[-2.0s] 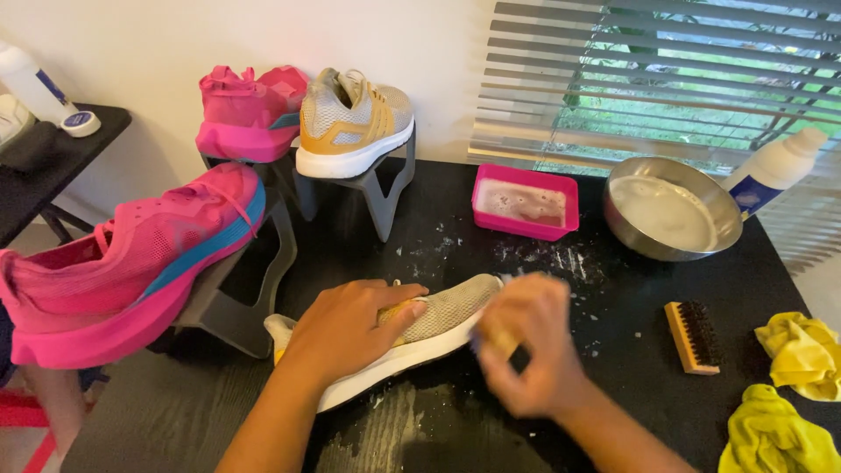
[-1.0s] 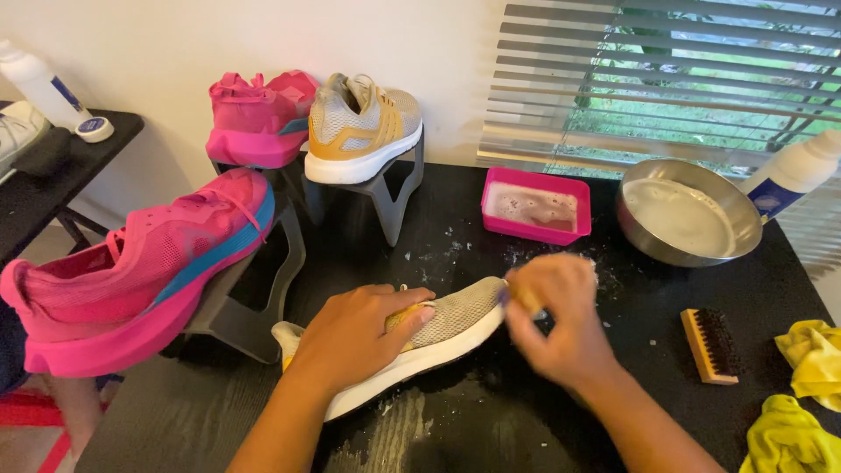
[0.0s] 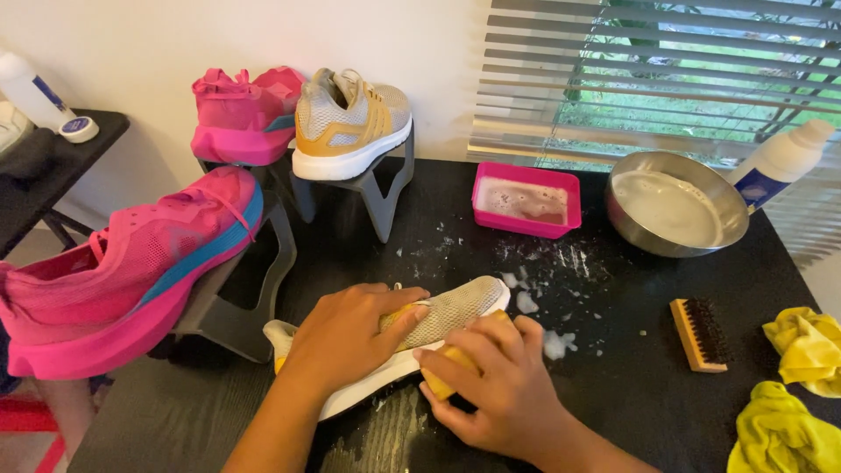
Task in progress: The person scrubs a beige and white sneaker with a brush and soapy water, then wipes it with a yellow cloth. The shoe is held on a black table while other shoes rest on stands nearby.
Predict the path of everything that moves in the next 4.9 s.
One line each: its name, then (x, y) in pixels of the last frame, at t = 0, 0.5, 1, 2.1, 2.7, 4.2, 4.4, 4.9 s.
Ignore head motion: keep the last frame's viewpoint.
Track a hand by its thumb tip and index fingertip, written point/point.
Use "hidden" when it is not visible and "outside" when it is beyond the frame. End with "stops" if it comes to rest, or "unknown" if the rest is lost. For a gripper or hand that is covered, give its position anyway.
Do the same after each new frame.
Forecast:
yellow wooden scrub brush: (467, 355) (513, 305) (449, 361) (483, 324) (493, 305) (507, 289) (480, 307) (525, 271)
left hand: (421, 310)/(425, 298) (419, 311)/(422, 295) (418, 311)/(421, 294) (415, 309)/(421, 289) (405, 294)/(417, 291) (402, 290)/(408, 291) (400, 292)/(408, 293) (399, 291)/(409, 281)
right hand: (424, 380)/(423, 359) (467, 319)/(469, 295) (416, 395)/(405, 367) (432, 339)/(444, 328) (441, 326)/(456, 310) (457, 314)/(464, 294) (435, 337)/(435, 316) (476, 293)/(485, 271)

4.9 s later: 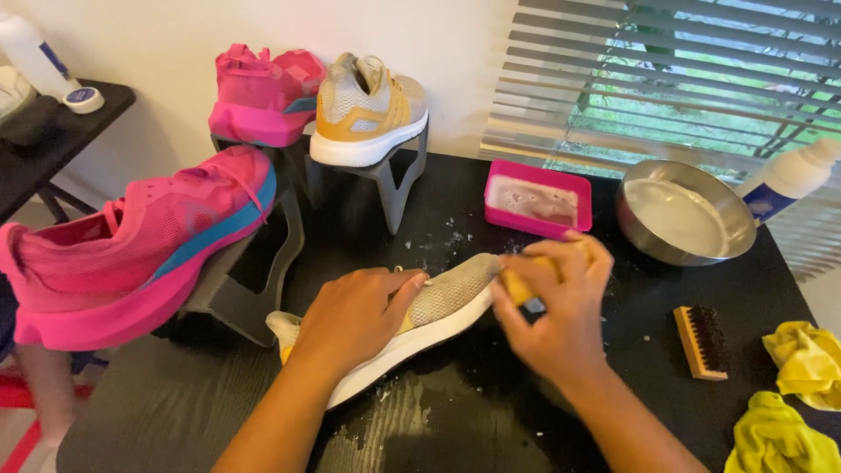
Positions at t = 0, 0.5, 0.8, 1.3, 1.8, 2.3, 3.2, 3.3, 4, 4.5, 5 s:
beige and white sneaker: (389, 325) (390, 326) (392, 333) (413, 335) (435, 325) (421, 323) (419, 317) (423, 309) (430, 312) stops
yellow wooden scrub brush: (545, 269) (483, 318) (485, 329) (562, 315) (577, 323) (555, 321) (522, 267) (534, 259) (517, 283) (564, 250) (518, 286)
left hand: (418, 282)/(425, 274) (419, 284)/(423, 284) (423, 292)/(427, 291) (454, 286)/(459, 299) (468, 271)/(470, 286) (456, 276)/(457, 274) (451, 269)/(456, 260) (457, 265)/(461, 261) (467, 272)/(468, 258) stops
right hand: (494, 288)/(504, 267) (436, 357)/(440, 330) (437, 372)/(442, 339) (514, 337)/(521, 303) (526, 344)/(539, 308) (509, 346)/(523, 308) (481, 294)/(487, 258) (494, 287)/(504, 248) (473, 313)/(478, 286) (517, 271)/(529, 251) (480, 320)/(478, 294)

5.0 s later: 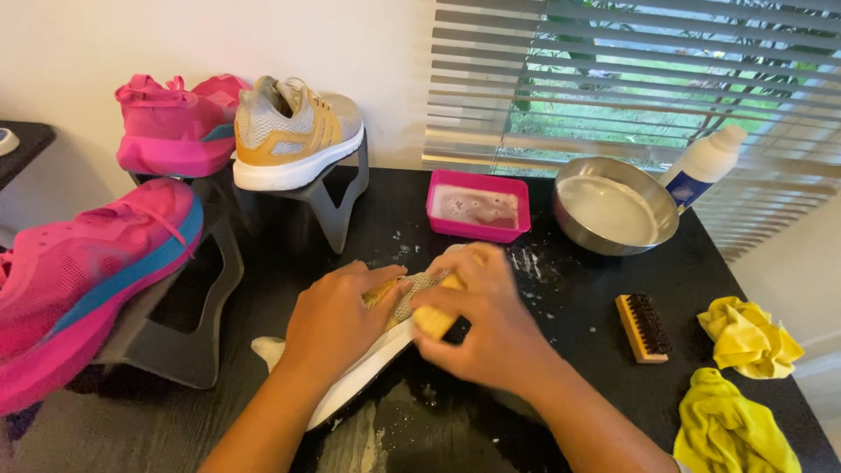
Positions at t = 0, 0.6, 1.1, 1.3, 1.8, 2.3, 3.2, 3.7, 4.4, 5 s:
yellow wooden scrub brush: (449, 298) (468, 288) (458, 292) (465, 294) (480, 271) (472, 287) (497, 259) (474, 288) (463, 306) (501, 263)
right hand: (414, 337)/(410, 311) (430, 314)/(425, 299) (429, 316)/(423, 299) (432, 330)/(423, 310) (443, 296)/(445, 279) (436, 316)/(429, 295) (454, 284)/(447, 255) (436, 311)/(424, 291) (425, 334)/(414, 318) (463, 291)/(455, 273)

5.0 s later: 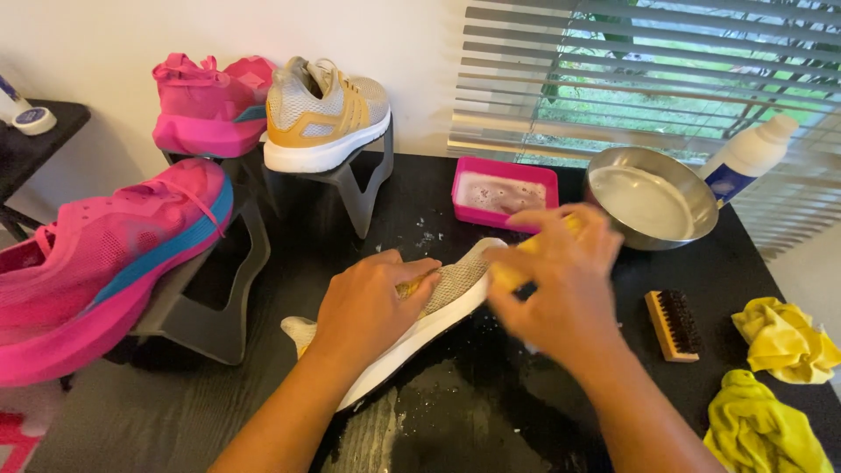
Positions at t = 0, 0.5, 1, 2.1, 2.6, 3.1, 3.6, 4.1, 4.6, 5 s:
yellow wooden scrub brush: (534, 251) (489, 285) (533, 250) (500, 276) (508, 263) (525, 256) (489, 286) (529, 251) (503, 278) (488, 293)
right hand: (493, 279)/(485, 260) (453, 315)/(444, 304) (491, 271)/(488, 260) (464, 302)/(450, 300) (476, 287)/(465, 279) (488, 278)/(477, 268) (455, 313)/(449, 307) (488, 273)/(482, 254) (467, 303)/(454, 293) (449, 318)/(439, 308)

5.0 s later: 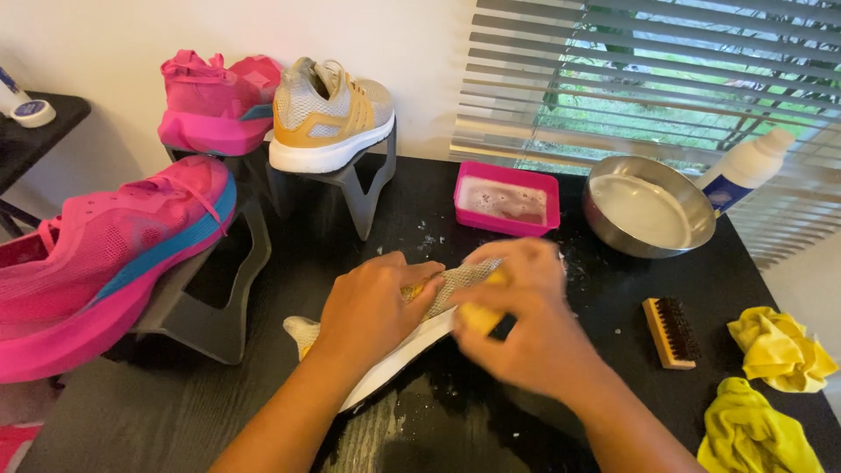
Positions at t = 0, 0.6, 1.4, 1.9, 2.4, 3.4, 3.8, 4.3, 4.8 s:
yellow wooden scrub brush: (494, 298) (547, 252) (540, 259) (492, 292) (540, 251) (527, 257) (542, 251) (500, 298) (534, 255)
right hand: (455, 323)/(445, 312) (503, 267)/(502, 254) (501, 286)/(503, 272) (460, 329)/(450, 315) (499, 275)/(499, 264) (493, 278)/(487, 265) (502, 271)/(498, 266) (459, 335)/(452, 323) (496, 277)/(490, 266)

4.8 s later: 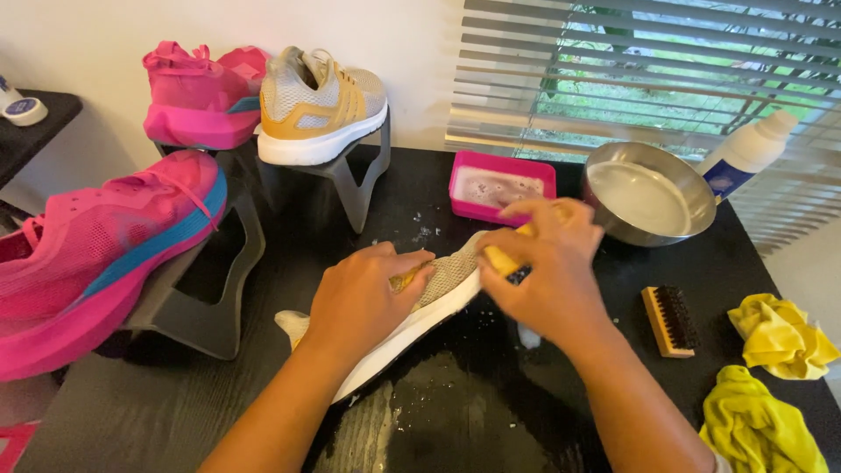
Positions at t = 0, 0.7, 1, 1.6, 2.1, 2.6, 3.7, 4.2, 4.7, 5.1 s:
yellow wooden scrub brush: (523, 244) (496, 267) (485, 277) (533, 246) (516, 265) (509, 260) (511, 254) (530, 245) (482, 287) (465, 299)
right hand: (484, 268)/(479, 256) (460, 292)/(456, 286) (452, 304)/(443, 299) (496, 274)/(493, 258) (474, 295)/(471, 282) (473, 287)/(466, 275) (474, 286)/(470, 274) (490, 273)/(492, 261) (446, 325)/(439, 316) (430, 331)/(432, 332)

